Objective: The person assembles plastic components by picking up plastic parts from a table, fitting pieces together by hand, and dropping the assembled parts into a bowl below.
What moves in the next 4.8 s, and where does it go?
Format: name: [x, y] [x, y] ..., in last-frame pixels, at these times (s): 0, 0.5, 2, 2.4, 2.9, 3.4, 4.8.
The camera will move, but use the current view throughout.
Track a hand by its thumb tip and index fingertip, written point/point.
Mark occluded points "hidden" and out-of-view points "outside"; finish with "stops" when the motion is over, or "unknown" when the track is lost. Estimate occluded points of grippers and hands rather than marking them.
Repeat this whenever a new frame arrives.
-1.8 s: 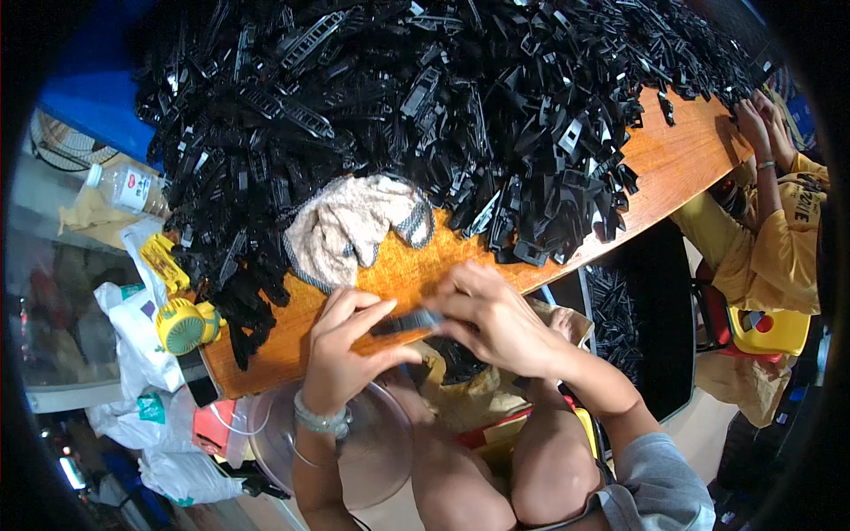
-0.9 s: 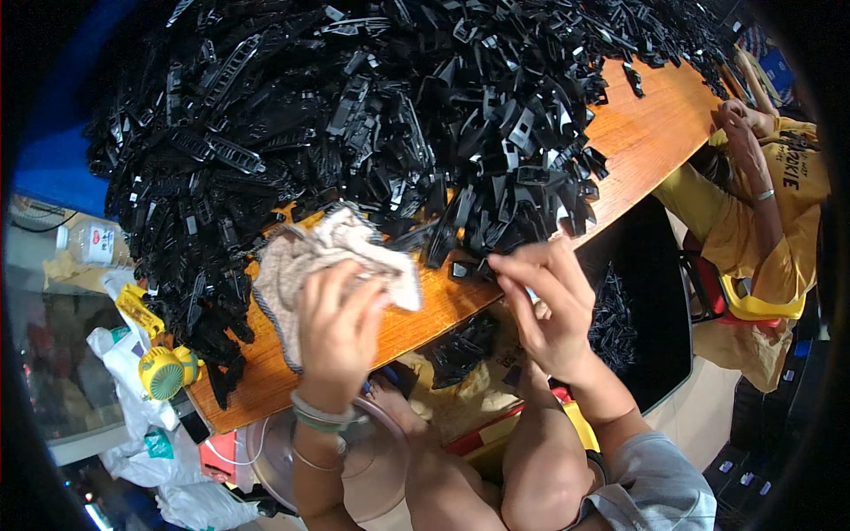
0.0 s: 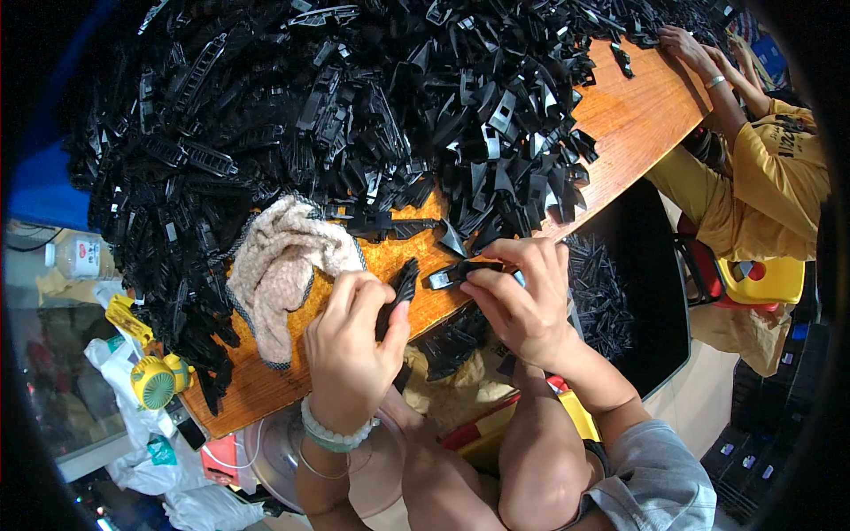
long black plastic strip: [400, 292] [384, 333] hidden hidden hidden hidden hidden
short black plastic cap: [450, 276] [409, 324] hidden hidden hidden hidden hidden
long black plastic strip: [392, 227] [392, 227] [356, 257] [370, 329] hidden hidden hidden
short black plastic cap: hidden [449, 268] [453, 301] [413, 314] hidden hidden hidden
short black plastic cap: [452, 240] [452, 240] [452, 240] [452, 240] [452, 240] [452, 240] [418, 309]
left hand: [397, 304]/[384, 301] [381, 340]/[373, 322] [372, 270]/[337, 263] [368, 335]/[358, 322] [376, 357]/[354, 324] [361, 253]/[364, 222] [375, 334]/[367, 316]
right hand: [470, 288]/[472, 268] [413, 340]/[403, 305] [446, 305]/[447, 274] [432, 327]/[420, 296] [427, 418]/[411, 390] outside/[405, 495] [427, 324]/[419, 292]

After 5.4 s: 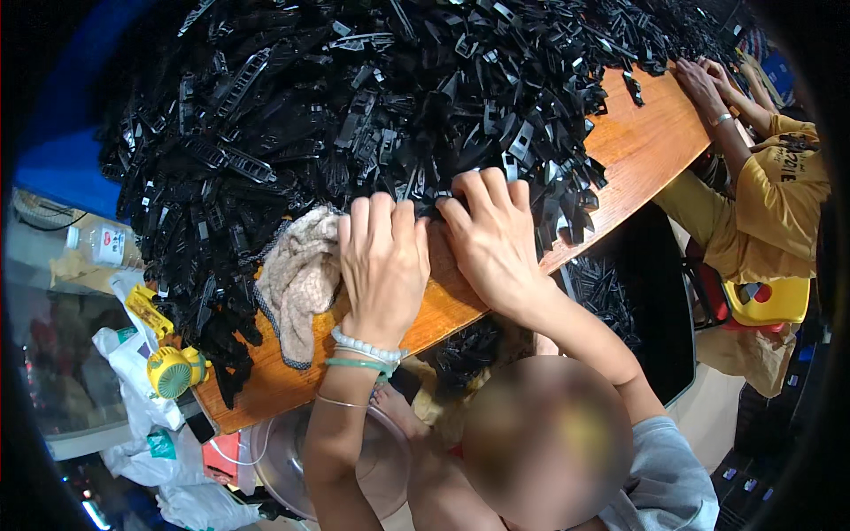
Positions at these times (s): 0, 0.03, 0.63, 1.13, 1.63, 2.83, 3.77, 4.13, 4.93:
long black plastic strip: hidden hidden [429, 266] [442, 308] [445, 308] hidden hidden hidden hidden
short black plastic cap: hidden hidden [526, 286] [483, 308] [482, 317] hidden hidden hidden hidden
long black plastic strip: hidden hidden hidden hidden hidden [413, 206] [430, 276] [417, 286] [430, 309]
left hand: [421, 227]/[409, 215] [422, 220]/[410, 212] [420, 286]/[432, 258] [425, 319]/[427, 294] [425, 317]/[431, 295] [412, 239]/[407, 239] [428, 307]/[415, 302] [407, 318]/[406, 306] [427, 329]/[422, 305]
right hand: [450, 230]/[451, 213] [448, 226]/[451, 209] [537, 272]/[516, 260] [490, 326]/[485, 293] [492, 332]/[494, 301] [464, 312]/[472, 283] [481, 301]/[486, 272] [479, 298]/[485, 268] [488, 298]/[494, 273]

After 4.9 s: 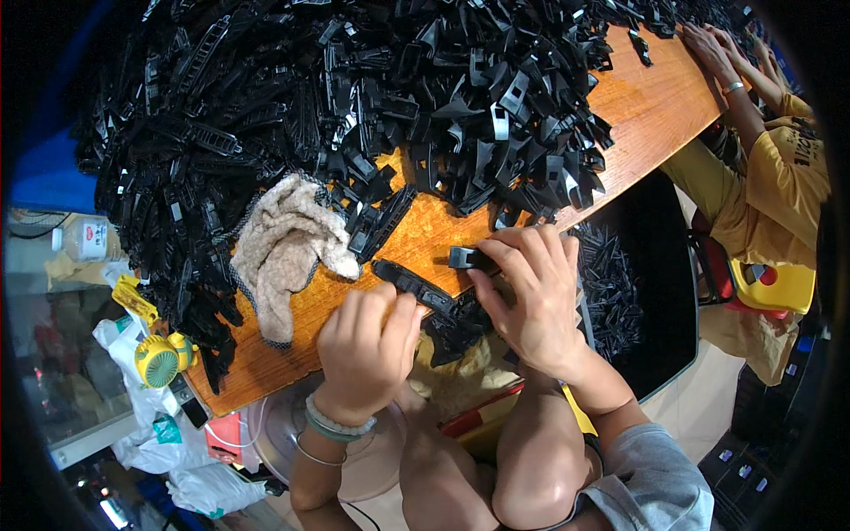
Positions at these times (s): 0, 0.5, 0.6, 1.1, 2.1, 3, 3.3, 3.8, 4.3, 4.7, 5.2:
long black plastic strip: [414, 287] [422, 287] [423, 292] [411, 356] hidden hidden hidden hidden hidden hidden hidden
short black plastic cap: [469, 259] [451, 298] [440, 297] [437, 352] hidden hidden hidden hidden hidden hidden hidden
long black plastic strip: [385, 222] [385, 222] [385, 222] [398, 207] [416, 277] hidden hidden hidden hidden hidden hidden
short black plastic cap: hidden [535, 230] [535, 230] [535, 230] [495, 261] hidden hidden hidden hidden hidden hidden
long black plastic strip: hidden hidden hidden hidden hidden hidden hidden [330, 91] [361, 320] [393, 291] [391, 286]
short black plastic cap: hidden hidden hidden hidden hidden hidden hidden [414, 238] [429, 246] [437, 296] [421, 285]
left hand: [411, 308]/[404, 283] [412, 299]/[412, 271] [416, 301]/[419, 270] [393, 243]/[390, 217] [393, 294]/[386, 273] [367, 286]/[339, 249] [346, 233]/[332, 202] [375, 126]/[351, 135] [360, 332]/[355, 340] [388, 308]/[371, 292] [388, 308]/[383, 288]
right hand: [478, 274]/[484, 246] [463, 318]/[469, 292] [453, 315]/[459, 291] [489, 317]/[493, 297] [498, 273]/[504, 239] [457, 311]/[448, 280] [405, 213]/[387, 184] [432, 245]/[422, 220] [428, 266]/[423, 226] [447, 310]/[445, 276] [435, 305]/[429, 274]

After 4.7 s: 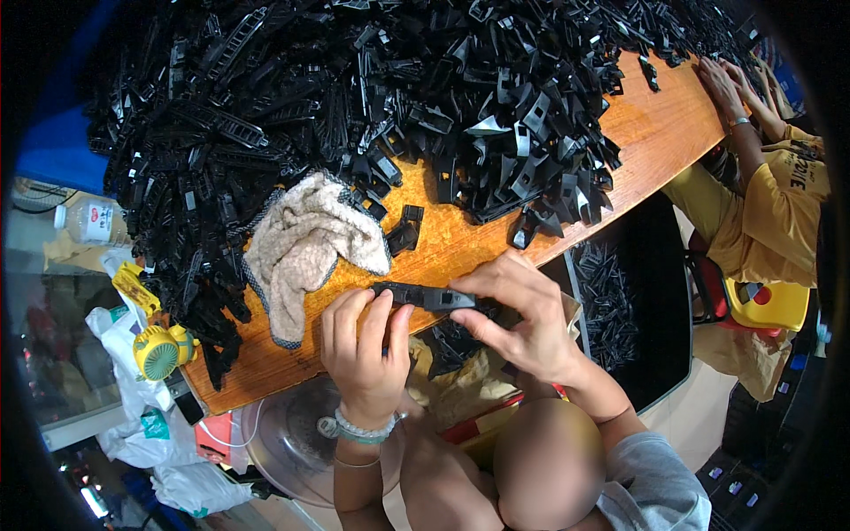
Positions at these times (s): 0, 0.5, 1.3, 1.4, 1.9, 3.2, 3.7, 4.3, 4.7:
short black plastic cap: [452, 300] [436, 289] hidden hidden hidden hidden hidden hidden hidden
long black plastic strip: hidden hidden [362, 78] [357, 75] [394, 302] hidden hidden hidden hidden
long black plastic strip: hidden hidden hidden hidden hidden [376, 129] [413, 307] [411, 312] hidden
short black plastic cap: [408, 227] [408, 227] [408, 227] [408, 227] [408, 227] [436, 261] [449, 281] [432, 304] hidden
left hand: [400, 311]/[385, 294] [401, 310]/[398, 291] [387, 106]/[350, 106] [375, 107]/[350, 111] [375, 328]/[366, 287] [369, 148]/[355, 150] [390, 326]/[385, 303] [400, 327]/[395, 304] [477, 244]/[482, 220]
right hand: [460, 314]/[460, 282] [447, 309]/[444, 278] [460, 277]/[461, 245] [467, 272]/[463, 241] [452, 292]/[448, 245] [443, 277]/[432, 248] [467, 287]/[451, 242] [446, 318]/[427, 292] [546, 250]/[560, 223]

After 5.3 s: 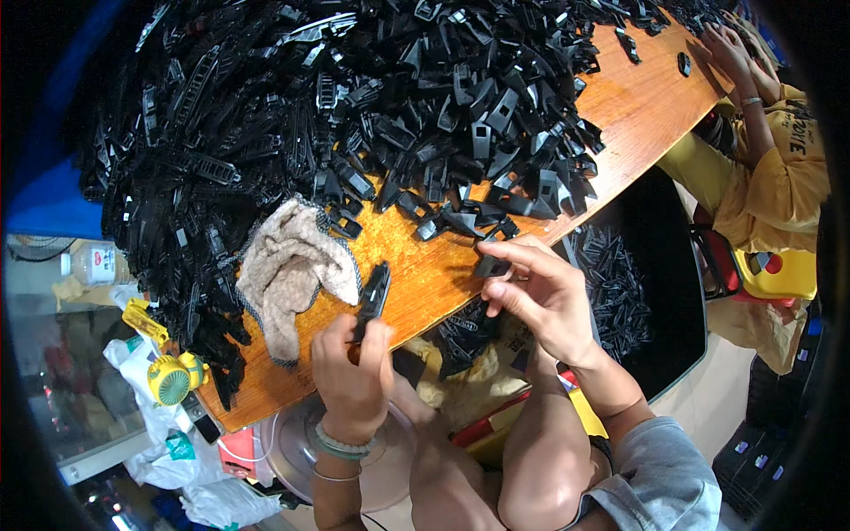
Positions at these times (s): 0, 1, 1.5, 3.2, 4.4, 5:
long black plastic strip: [372, 300] [431, 328] hidden hidden hidden hidden
short black plastic cap: [493, 264] [458, 324] hidden hidden hidden hidden
long black plastic strip: hidden hidden hidden hidden [387, 242] [411, 312]
short black plastic cap: hidden hidden hidden [472, 223] [481, 275] [437, 311]
left hand: [379, 335]/[375, 313] [427, 321]/[412, 283] [357, 104]/[351, 90] [363, 181]/[360, 162] [391, 253]/[363, 235] [404, 315]/[399, 299]
right hand: [493, 283]/[479, 249] [477, 327]/[471, 292] [480, 283]/[483, 260] [495, 240]/[484, 204] [483, 291]/[480, 249] [451, 324]/[445, 293]

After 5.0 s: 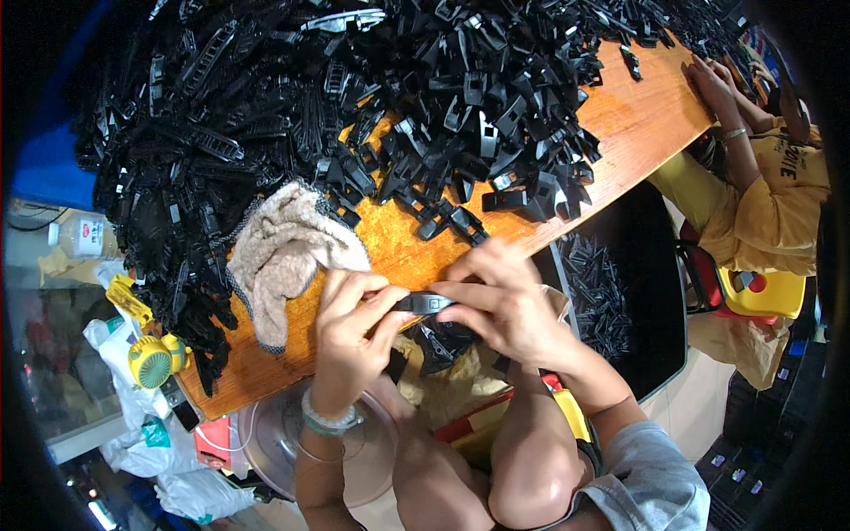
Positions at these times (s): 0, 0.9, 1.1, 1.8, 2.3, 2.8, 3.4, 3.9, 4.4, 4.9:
long black plastic strip: hidden hidden [355, 182] [380, 309] [324, 426] [336, 409] [384, 321] [382, 348] hidden hidden
short black plastic cap: hidden [476, 251] [470, 257] [475, 269] [485, 248] [491, 250] [419, 312] [405, 338] hidden hidden
short black plastic cap: hidden hidden hidden hidden hidden hidden hidden hidden [434, 229] [448, 254]
left hand: [397, 307]/[394, 290] [354, 120]/[356, 107] [335, 205]/[330, 195] [356, 321]/[354, 299] [325, 435]/[318, 430] [336, 419]/[330, 416] [377, 336]/[363, 314] [392, 362]/[366, 318] [334, 131]/[324, 127] [359, 331]/[344, 322]
right hand: [444, 318]/[440, 286] [475, 267]/[477, 228] [464, 278]/[463, 238] [487, 286]/[483, 252] [494, 270]/[490, 238] [500, 268]/[494, 236] [432, 326]/[418, 296] [424, 350]/[409, 324] [448, 246]/[446, 229] [448, 269]/[440, 230]

